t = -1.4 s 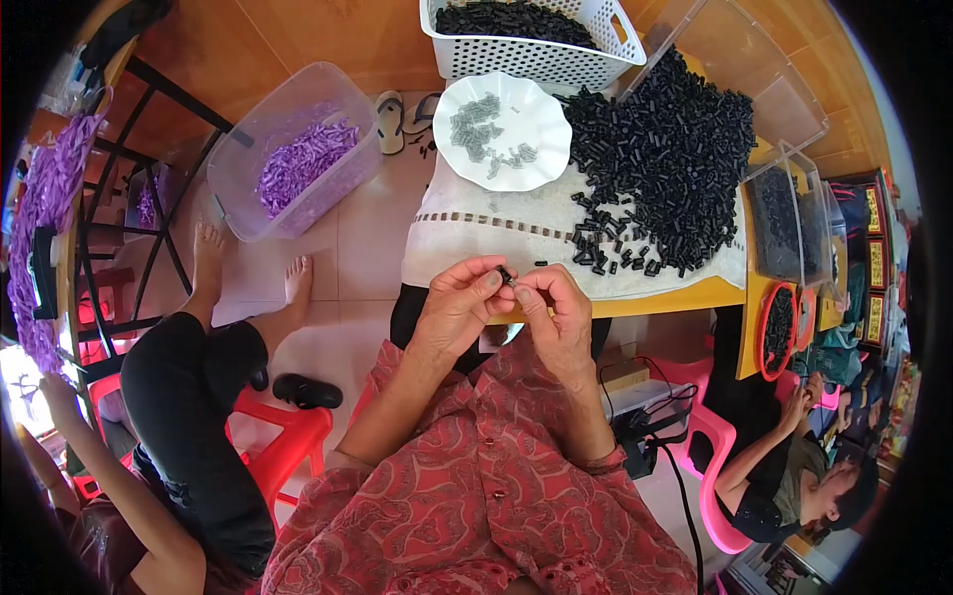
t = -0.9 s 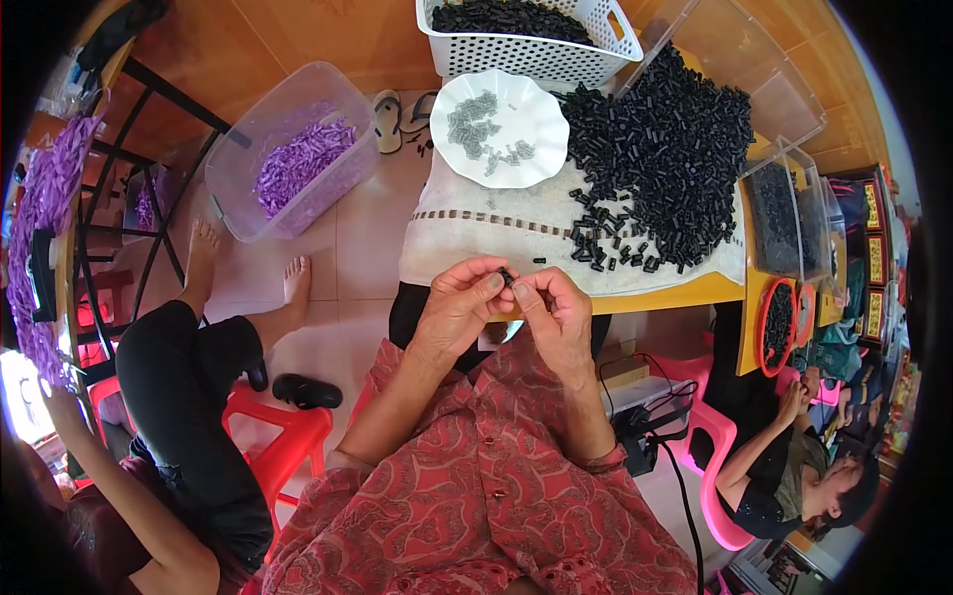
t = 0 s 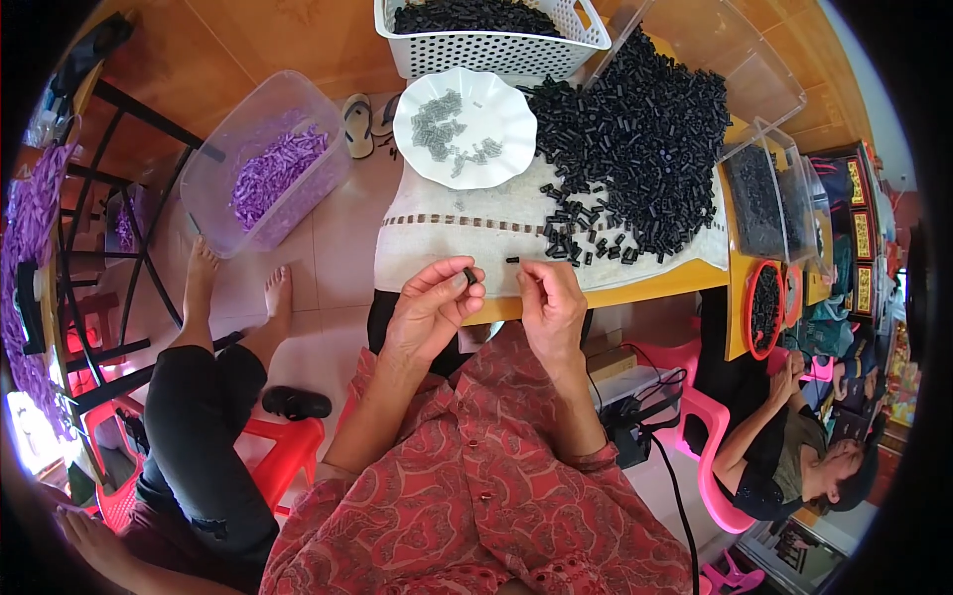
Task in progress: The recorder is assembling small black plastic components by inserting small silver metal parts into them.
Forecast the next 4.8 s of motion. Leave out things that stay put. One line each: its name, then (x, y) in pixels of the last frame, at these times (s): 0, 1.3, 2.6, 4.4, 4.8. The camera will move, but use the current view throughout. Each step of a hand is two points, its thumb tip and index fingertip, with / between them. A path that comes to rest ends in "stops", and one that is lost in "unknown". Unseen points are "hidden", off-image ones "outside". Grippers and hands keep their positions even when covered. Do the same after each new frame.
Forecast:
small black plastic piece: (471, 275) (473, 278) (473, 278) (478, 289) (486, 287)
small black plastic piece: (512, 260) (488, 291) (478, 289) (480, 293) (487, 292)
left hand: (455, 279)/(466, 261) (461, 285)/(467, 263) (461, 285)/(467, 264) (464, 291)/(470, 250) (485, 315)/(484, 264)
right hand: (527, 276)/(530, 267) (496, 304)/(502, 291) (482, 300)/(491, 291) (477, 304)/(482, 272) (483, 304)/(494, 280)

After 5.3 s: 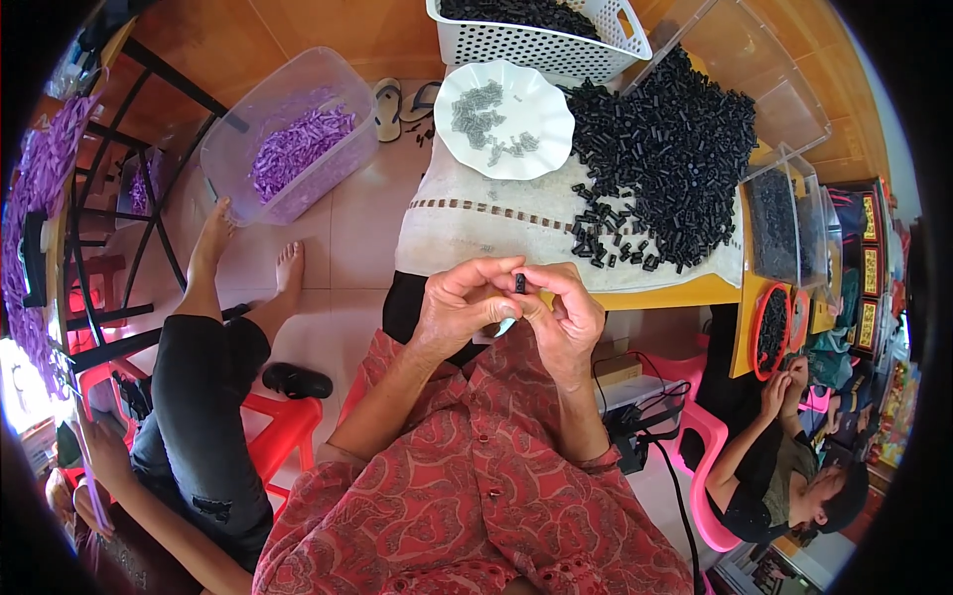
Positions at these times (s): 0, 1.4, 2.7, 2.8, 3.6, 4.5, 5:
small black plastic piece: hidden hidden (547, 266) (544, 267) (476, 249) (474, 247) (488, 258)
left hand: (515, 307)/(517, 258) (501, 94)/(504, 91) (517, 272)/(526, 261) (517, 273)/(527, 261) (460, 249)/(477, 237) (458, 252)/(474, 229) (481, 270)/(488, 241)
right hand: (514, 298)/(529, 275) (536, 292)/(539, 280) (551, 276)/(554, 270) (549, 276)/(552, 270) (514, 216)/(514, 207) (513, 198)/(521, 201) (526, 221)/(532, 214)

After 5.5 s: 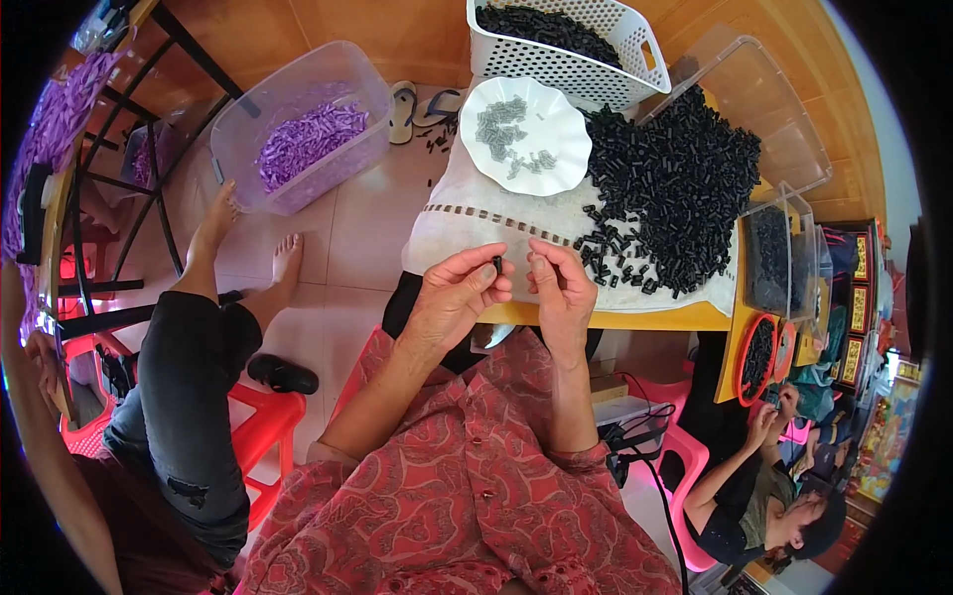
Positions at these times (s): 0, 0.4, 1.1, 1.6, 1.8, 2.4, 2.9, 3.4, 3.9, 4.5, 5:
small black plastic piece: (497, 263) (504, 267) (502, 268) (504, 271) (508, 274) (508, 280) stops
small black plastic piece: hidden hidden hidden hidden hidden hidden hidden (600, 280) (600, 280) (597, 280) (578, 285)
left hand: (487, 272)/(501, 247) (490, 275)/(502, 253) (488, 267)/(503, 257) (490, 269)/(505, 261) (495, 272)/(506, 265) (496, 276)/(509, 271) (489, 276)/(504, 265) (495, 282)/(511, 271) stops
right hand: (536, 262)/(533, 249) (523, 281)/(525, 265) (526, 279)/(529, 267) (520, 281)/(521, 273) (521, 283)/(521, 277) (524, 287)/(523, 280) (514, 290)/(518, 285) (558, 303)/(565, 299) (612, 283)/(617, 275) (598, 290)/(605, 285) (574, 295)/(582, 290)

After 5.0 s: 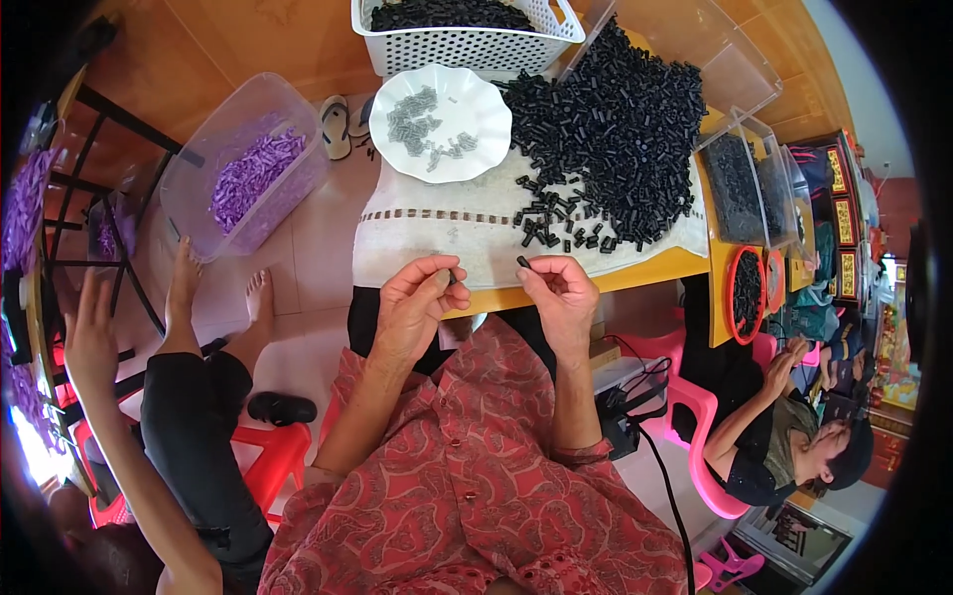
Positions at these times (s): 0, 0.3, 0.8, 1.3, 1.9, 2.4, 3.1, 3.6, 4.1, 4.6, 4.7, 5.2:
small black plastic piece: (524, 262) (509, 265) (490, 272) (480, 273) (511, 267) hidden hidden hidden hidden hidden hidden hidden
small black plastic piece: hidden hidden hidden hidden hidden hidden hidden (547, 234) (519, 248) (478, 274) (469, 278) (454, 282)
right hand: (525, 273)/(533, 266) (508, 277)/(515, 256) (498, 275)/(498, 261) (490, 276)/(491, 264) (514, 270)/(519, 261) (547, 251)/(555, 242) (556, 246)/(559, 239) (544, 235)/(548, 228) (524, 254)/(521, 236) (487, 284)/(485, 271) (479, 291)/(478, 277) (462, 296)/(463, 282)

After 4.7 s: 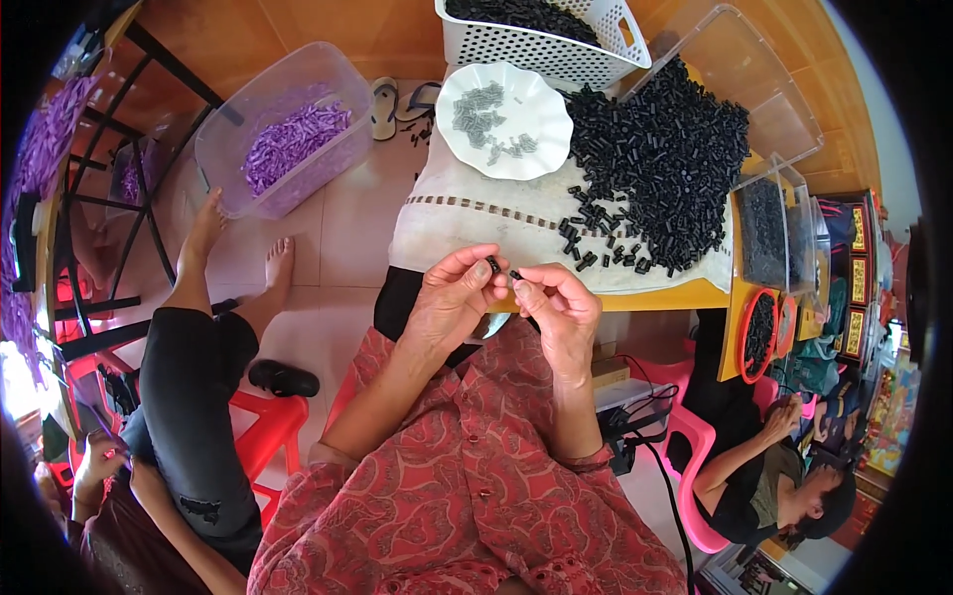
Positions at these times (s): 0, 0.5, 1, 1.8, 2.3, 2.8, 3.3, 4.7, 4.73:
small black plastic piece: (493, 265) (489, 263) (490, 265) (489, 266) (480, 256) (477, 252) (477, 253) (494, 265) (495, 265)
small black plastic piece: (515, 275) (501, 276) (496, 274) (492, 272) (486, 263) (481, 258) (479, 257) (494, 270) (495, 269)
left hand: (479, 268)/(491, 247) (472, 265)/(486, 246) (477, 268)/(486, 247) (476, 266)/(483, 250) (463, 255)/(477, 239) (462, 253)/(472, 236) (463, 254)/(473, 240) (486, 290)/(498, 242) (488, 292)/(498, 243)
right hand: (523, 289)/(524, 275) (507, 291)/(510, 278) (501, 289)/(508, 279) (497, 283)/(507, 274) (493, 278)/(497, 270) (486, 272)/(496, 266) (483, 268)/(492, 262) (496, 282)/(506, 250) (497, 282)/(507, 250)

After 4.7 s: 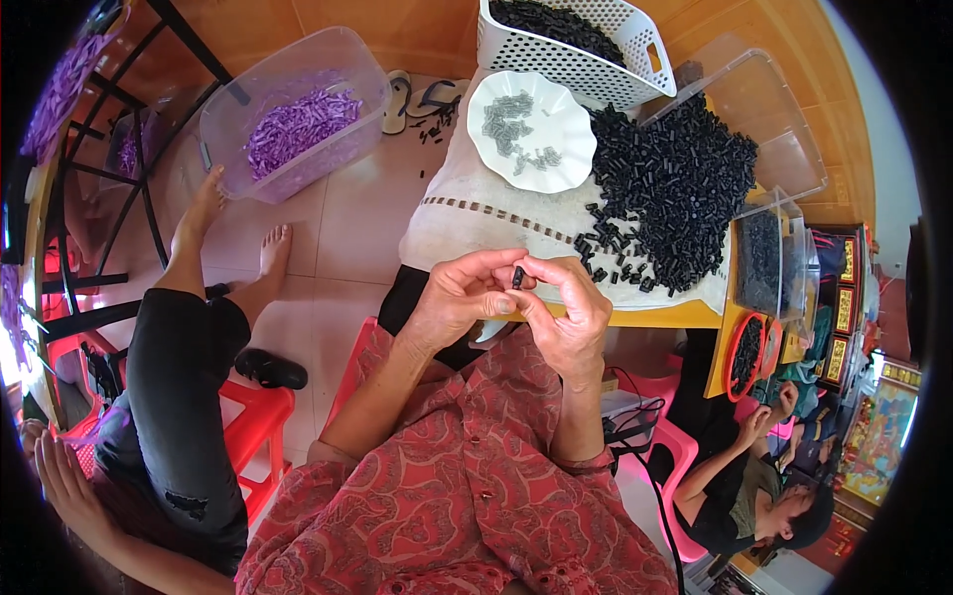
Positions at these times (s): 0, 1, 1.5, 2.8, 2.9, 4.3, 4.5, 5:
left hand: (509, 302)/(521, 253) (499, 276)/(509, 246) (532, 119)/(539, 109) (552, 275)/(555, 269) (555, 275)/(560, 269) (559, 296)/(568, 279) (556, 300)/(567, 281) (548, 291)/(563, 281)
right hand: (518, 292)/(533, 263) (519, 295)/(534, 264) (539, 296)/(550, 280) (605, 254)/(610, 250) (605, 254)/(610, 251) (587, 300)/(582, 291) (585, 304)/(581, 295) (580, 311)/(578, 300)

